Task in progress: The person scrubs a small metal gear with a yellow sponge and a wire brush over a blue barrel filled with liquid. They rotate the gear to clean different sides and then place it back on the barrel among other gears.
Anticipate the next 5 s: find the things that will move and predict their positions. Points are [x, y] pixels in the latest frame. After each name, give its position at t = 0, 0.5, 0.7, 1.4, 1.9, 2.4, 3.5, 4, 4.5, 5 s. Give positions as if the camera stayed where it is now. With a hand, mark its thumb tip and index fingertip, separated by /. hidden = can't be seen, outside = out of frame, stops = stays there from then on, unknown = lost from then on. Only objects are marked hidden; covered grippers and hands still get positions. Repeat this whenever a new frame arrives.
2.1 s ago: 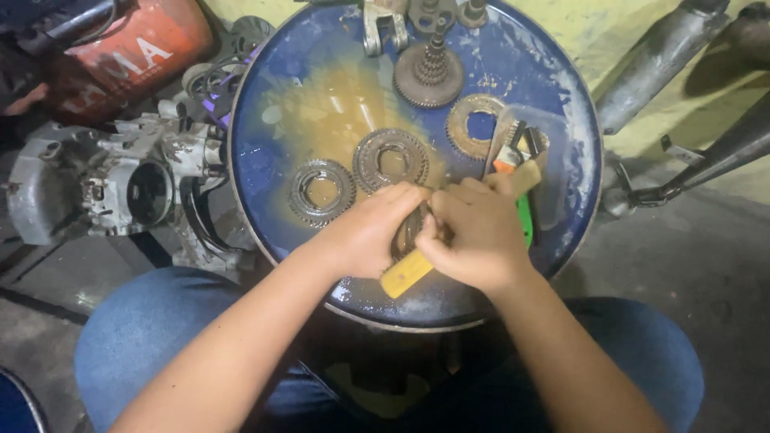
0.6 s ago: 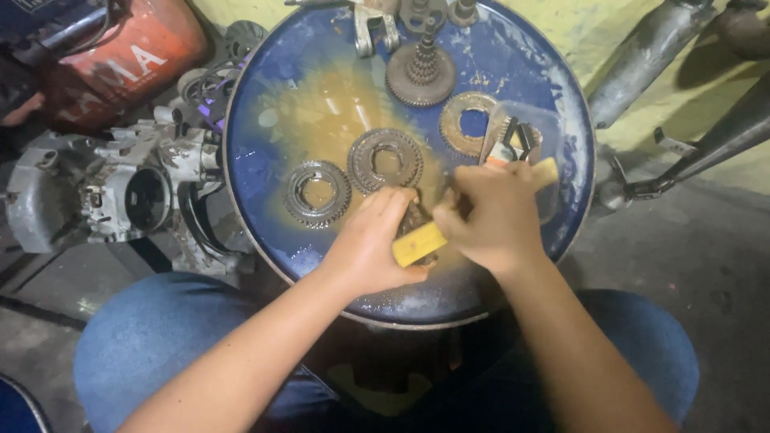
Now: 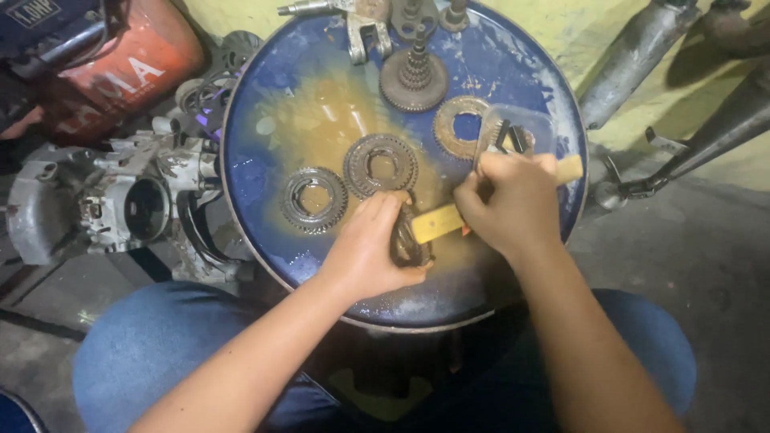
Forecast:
yellow-handled wire brush: [497, 198] [473, 215] [500, 199] [496, 203] [479, 214] [482, 210] [484, 212] [498, 207] [472, 216] [490, 206]
right hand: [470, 185]/[485, 197] [444, 204]/[455, 214] [472, 183]/[487, 197] [472, 185]/[486, 201] [463, 200]/[466, 214] [458, 202]/[470, 208] [461, 202]/[474, 212] [472, 192]/[486, 203] [443, 210]/[457, 217] [466, 194]/[479, 206]

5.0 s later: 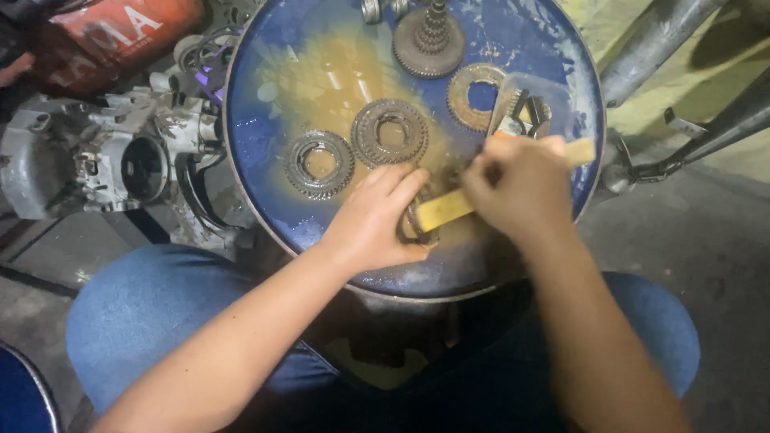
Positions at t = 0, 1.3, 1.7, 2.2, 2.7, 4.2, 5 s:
small dark metal gear: [416, 216] [415, 203] [415, 199] [412, 198] [415, 200] [421, 217] [425, 206]
yellow-handled wire brush: [505, 184] [502, 187] [494, 188] [478, 194] [504, 182] [511, 181] [496, 194]
left hand: [426, 252]/[428, 171] [430, 245]/[420, 165] [429, 241]/[415, 160] [430, 242]/[413, 159] [430, 241]/[413, 161] [427, 253]/[435, 175] [450, 247]/[427, 165]
right hand: [481, 171]/[493, 184] [478, 175]/[495, 186] [468, 182]/[479, 188] [451, 191]/[462, 197] [480, 172]/[492, 182] [481, 167]/[497, 180] [469, 183]/[483, 196]

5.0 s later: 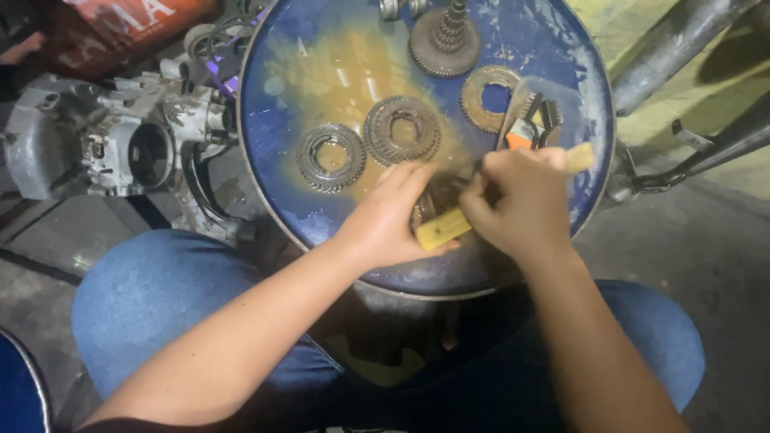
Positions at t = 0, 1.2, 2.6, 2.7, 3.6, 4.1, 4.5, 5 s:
yellow-handled wire brush: [505, 196] [510, 188] [504, 192] [523, 183] [508, 190] [506, 192] [509, 190] [533, 179]
left hand: [457, 248]/[436, 165] [453, 247]/[439, 166] [450, 253]/[443, 177] stops
right hand: [478, 184]/[492, 198] [478, 180]/[492, 187] [472, 187]/[486, 194] [495, 170]/[507, 181] [478, 184]/[493, 190] [481, 186]/[490, 194] [482, 183]/[490, 188] [505, 156]/[518, 173]

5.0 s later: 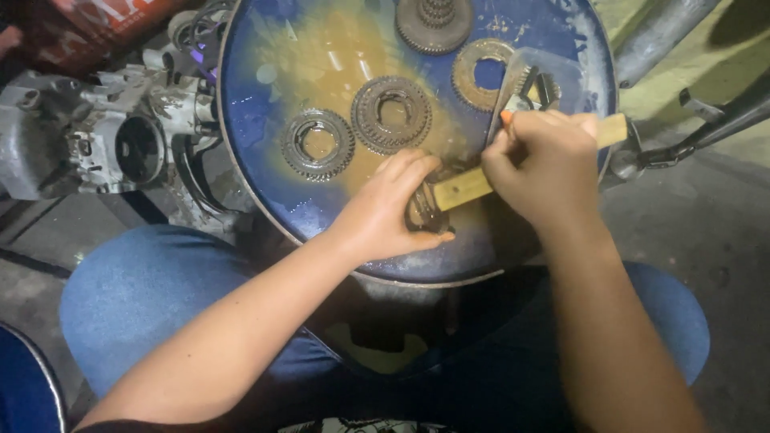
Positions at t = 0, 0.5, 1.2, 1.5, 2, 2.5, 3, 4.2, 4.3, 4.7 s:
small dark metal gear: [427, 204] [427, 202] [422, 198] [421, 190] [420, 186] [421, 184] [427, 191] [431, 204] stops
yellow-handled wire brush: [531, 162] [515, 169] [525, 162] [514, 170] [520, 167] [491, 177] [511, 170] [532, 162] stops
left hand: [444, 241]/[439, 160] [440, 242]/[440, 163] [447, 234]/[432, 159] [448, 227]/[427, 156] [445, 225]/[421, 148] [445, 226]/[425, 149] [445, 230]/[430, 155] [437, 248]/[441, 164] stops
right hand: [501, 139]/[514, 157] [486, 153]/[502, 165] [494, 143]/[509, 161] [486, 159]/[500, 170] [495, 148]/[508, 166] [463, 168]/[473, 179] [483, 153]/[496, 169] [503, 138]/[513, 154] [505, 135]/[517, 155] [503, 140]/[510, 157]

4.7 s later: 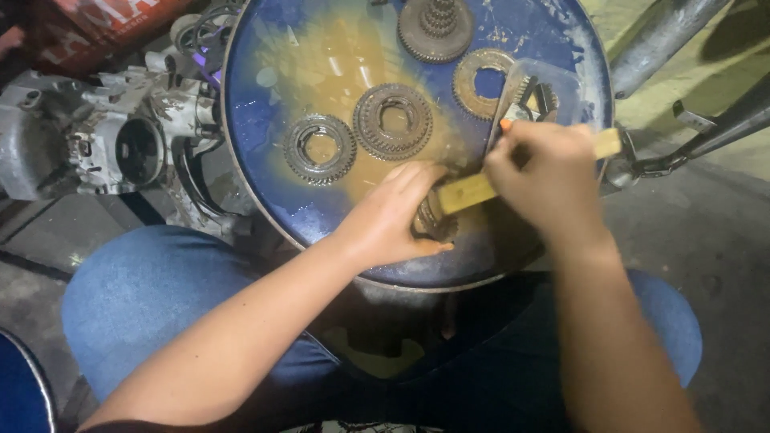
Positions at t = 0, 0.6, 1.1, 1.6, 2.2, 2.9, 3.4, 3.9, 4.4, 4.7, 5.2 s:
small dark metal gear: [433, 212] [433, 205] [432, 207] [430, 208] [436, 202] [432, 193] [426, 192] [425, 196] stops
yellow-handled wire brush: [529, 171] [510, 178] [541, 168] [526, 173] [514, 182] [487, 192] [501, 182] [526, 168] [507, 174] [527, 168] [519, 171]
left hand: [438, 248]/[446, 169] [440, 247]/[441, 169] [442, 247]/[441, 166] [445, 248]/[441, 165] [443, 249]/[441, 168] [451, 239]/[435, 160] [446, 237]/[431, 158] [448, 236]/[431, 156] [444, 242]/[432, 161] [445, 240]/[434, 161] [447, 236]/[430, 161]
right hand: [504, 146]/[512, 163] [487, 164]/[498, 179] [511, 143]/[525, 163] [497, 155]/[506, 165] [481, 170]/[498, 179] [456, 179]/[471, 195] [474, 168]/[490, 182] [501, 139]/[514, 163] [482, 157]/[496, 171] [499, 141]/[514, 163] [492, 147]/[506, 167]

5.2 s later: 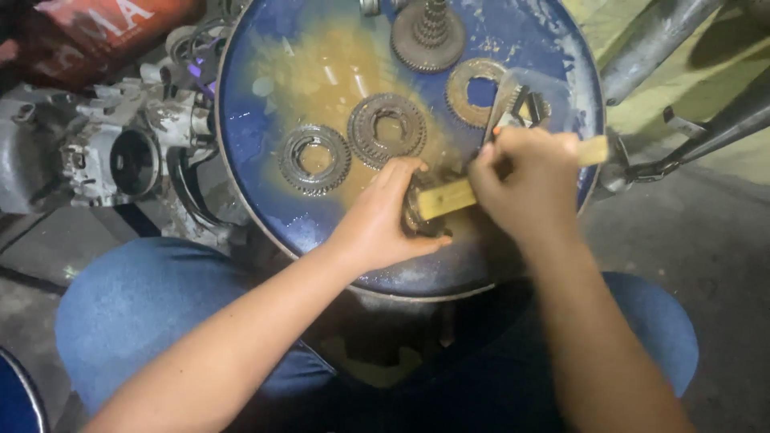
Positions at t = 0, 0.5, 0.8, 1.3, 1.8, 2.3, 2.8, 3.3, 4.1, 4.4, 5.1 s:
small dark metal gear: [422, 204] [422, 198] [418, 200] [423, 197] [423, 196] [417, 193] [412, 193] [413, 194] [426, 208] [426, 211] [430, 206]
yellow-handled wire brush: [513, 177] [489, 187] [508, 176] [497, 187] [480, 194] [492, 183] [507, 174] [509, 172] [518, 172] [524, 171] [495, 188]
left hand: [442, 242]/[425, 167] [438, 239]/[423, 166] [441, 240]/[423, 163] [441, 240]/[424, 163] [441, 244]/[423, 163] [443, 233]/[416, 157] [444, 230]/[412, 155] [444, 230]/[414, 152] [443, 247]/[429, 169] [440, 250]/[431, 172] [435, 256]/[432, 180]
right hand: [486, 154]/[499, 174] [467, 169]/[475, 187] [486, 152]/[497, 171] [477, 173]/[490, 187] [452, 181]/[467, 197] [471, 173]/[482, 187] [485, 150]/[495, 170] [486, 143]/[497, 167] [497, 147]/[506, 167] [500, 147]/[512, 165] [465, 177]/[477, 186]

